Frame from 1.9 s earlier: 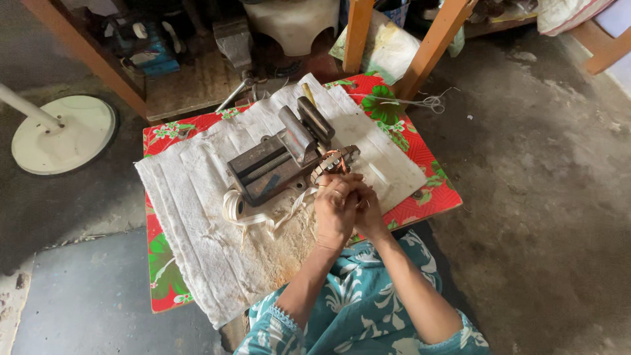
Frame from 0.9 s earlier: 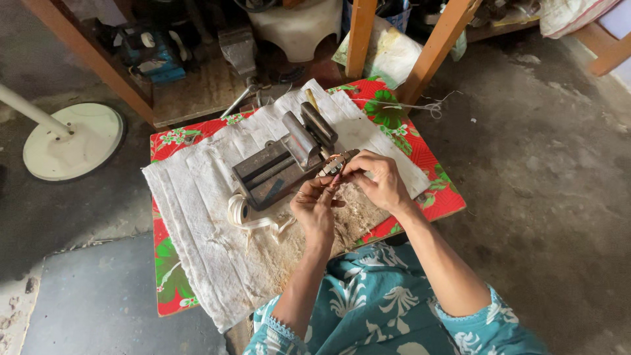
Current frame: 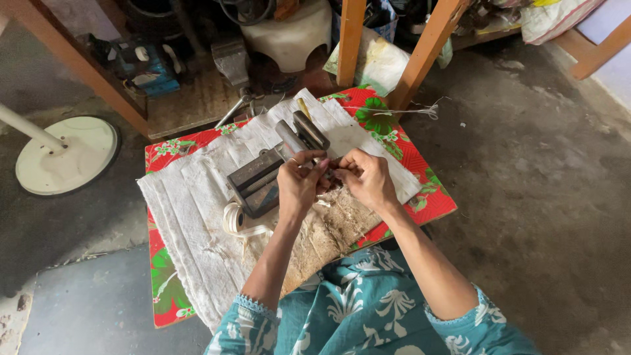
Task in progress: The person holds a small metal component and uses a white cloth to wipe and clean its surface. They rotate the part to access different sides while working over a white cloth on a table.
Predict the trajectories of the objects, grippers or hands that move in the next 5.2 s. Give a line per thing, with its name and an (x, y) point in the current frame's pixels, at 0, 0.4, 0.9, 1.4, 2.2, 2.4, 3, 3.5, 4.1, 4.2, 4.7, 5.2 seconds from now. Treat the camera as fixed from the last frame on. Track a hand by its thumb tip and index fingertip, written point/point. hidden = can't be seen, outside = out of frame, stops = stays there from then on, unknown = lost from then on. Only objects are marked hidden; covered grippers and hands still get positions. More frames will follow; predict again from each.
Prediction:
left hand: (326, 163)/(324, 156) (328, 167)/(324, 147) (331, 166)/(337, 142) (324, 172)/(335, 151) (322, 164)/(331, 156) (329, 162)/(334, 155) (331, 158)/(322, 162) (326, 159)/(321, 164) (329, 156)/(321, 159) (328, 157)/(320, 160) (331, 154)/(324, 155) (330, 154)/(321, 162)
right hand: (339, 172)/(342, 169) (342, 166)/(344, 162) (346, 164)/(349, 155) (343, 163)/(343, 160) (341, 170)/(343, 163) (340, 171)/(342, 164) (339, 171)/(342, 165) (339, 171)/(341, 165) (339, 172)/(342, 165) (339, 172)/(342, 165) (340, 174)/(342, 165) (342, 174)/(337, 161)

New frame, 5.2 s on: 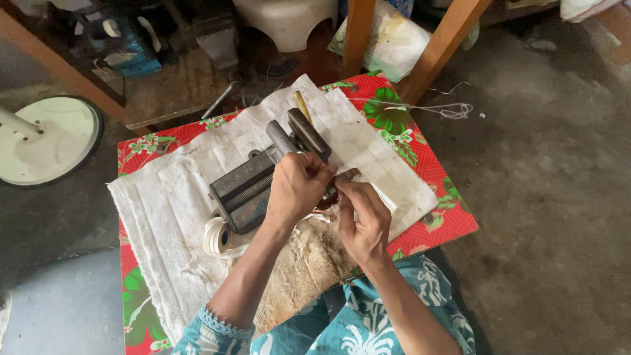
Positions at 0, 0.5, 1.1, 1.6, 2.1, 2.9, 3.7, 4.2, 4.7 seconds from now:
small white insulation strip: (385, 199) (385, 199) (368, 203) (377, 205) (379, 200) (371, 189) (331, 201) (323, 201) (323, 199)
right hand: (347, 196)/(340, 181) (390, 231)/(375, 193) (369, 212)/(369, 189) (374, 204)/(377, 192) (386, 198)/(388, 183) (379, 184)/(381, 179) (341, 182)/(344, 180) (344, 193)/(346, 190) (339, 185)/(343, 186)

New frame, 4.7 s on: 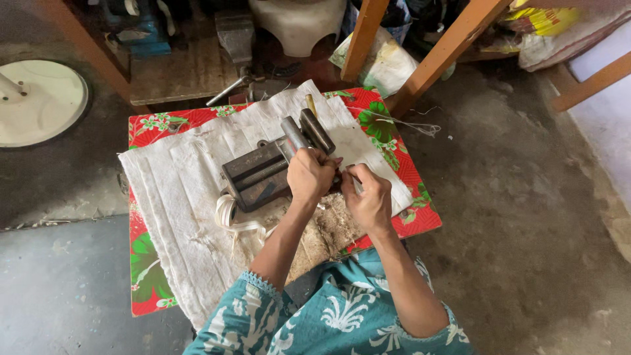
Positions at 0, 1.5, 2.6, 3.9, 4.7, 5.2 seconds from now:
small white insulation strip: (349, 173) hidden hidden hidden (362, 170) (348, 166)
left hand: (336, 157)/(326, 166) (336, 160)/(328, 164) (338, 158)/(329, 163) (334, 155)/(331, 162) (329, 173)/(328, 154) (326, 172)/(323, 156)
right hand: (345, 172)/(349, 174) (347, 178)/(346, 178) (351, 176)/(348, 171) (347, 175)/(346, 173) (362, 173)/(361, 171) (350, 163)/(346, 161)

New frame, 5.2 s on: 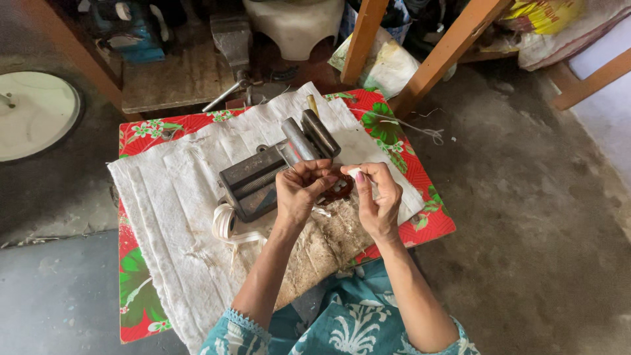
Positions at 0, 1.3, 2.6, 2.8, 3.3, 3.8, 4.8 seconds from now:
copper wire coil loop: hidden (345, 186) (346, 207) (350, 206) (351, 208) (345, 198) (343, 208)
left hand: (330, 179)/(327, 162) (341, 195)/(334, 160) (333, 236)/(328, 230) (333, 236)/(328, 231) (332, 235)/(326, 226) (332, 235)/(327, 225) (338, 223)/(321, 200)
right hand: (357, 171)/(353, 168) (355, 191)/(347, 175) (357, 216)/(361, 211) (357, 215)/(362, 203) (361, 225)/(361, 205) (340, 205)/(348, 213) (361, 203)/(359, 215)

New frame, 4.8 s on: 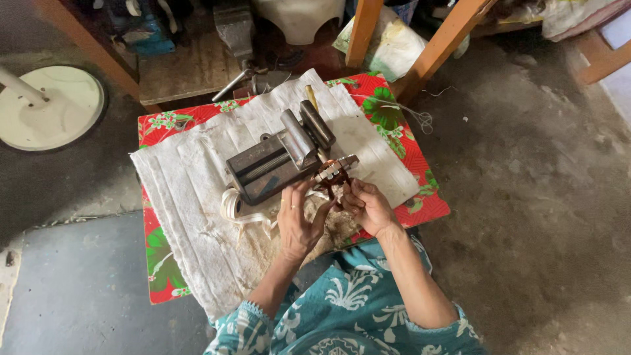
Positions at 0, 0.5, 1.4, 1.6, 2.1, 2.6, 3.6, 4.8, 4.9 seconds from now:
left hand: (329, 203)/(311, 181) (336, 187)/(326, 158) (336, 182)/(329, 156) (337, 182)/(328, 155) (333, 181)/(328, 156) (329, 182)/(326, 162) (335, 182)/(327, 154) (321, 182)/(313, 159) (316, 174)/(317, 161)
right hand: (355, 182)/(352, 194) (356, 183)/(358, 198) (358, 188)/(355, 202) (354, 193)/(355, 202) (335, 202)/(335, 191) (328, 201)/(331, 189) (346, 195)/(346, 193) (355, 186)/(353, 191) (356, 187)/(352, 192)

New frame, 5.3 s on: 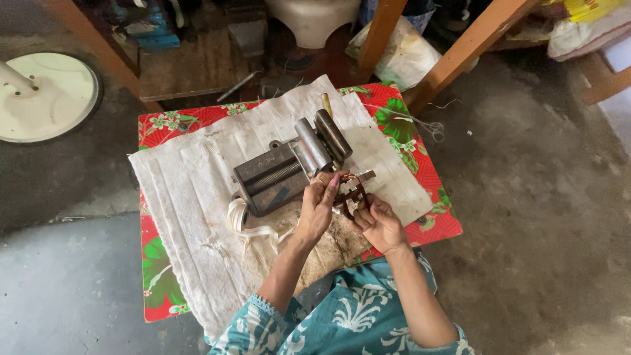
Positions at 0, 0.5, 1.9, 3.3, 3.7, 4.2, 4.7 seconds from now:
small white insulation strip: hidden hidden (379, 208) (348, 225) (342, 181) (334, 185) (345, 192)
left hand: (335, 178)/(346, 175) (336, 178)/(345, 174) (322, 205)/(319, 190) (341, 222)/(341, 218) (335, 211)/(317, 177) (332, 211)/(325, 178) (343, 214)/(332, 179)
right hand: (374, 205)/(368, 206) (374, 203)/(364, 203) (387, 214)/(388, 190) (350, 235)/(350, 228) (345, 187)/(345, 180) (334, 191)/(333, 185) (349, 201)/(345, 195)

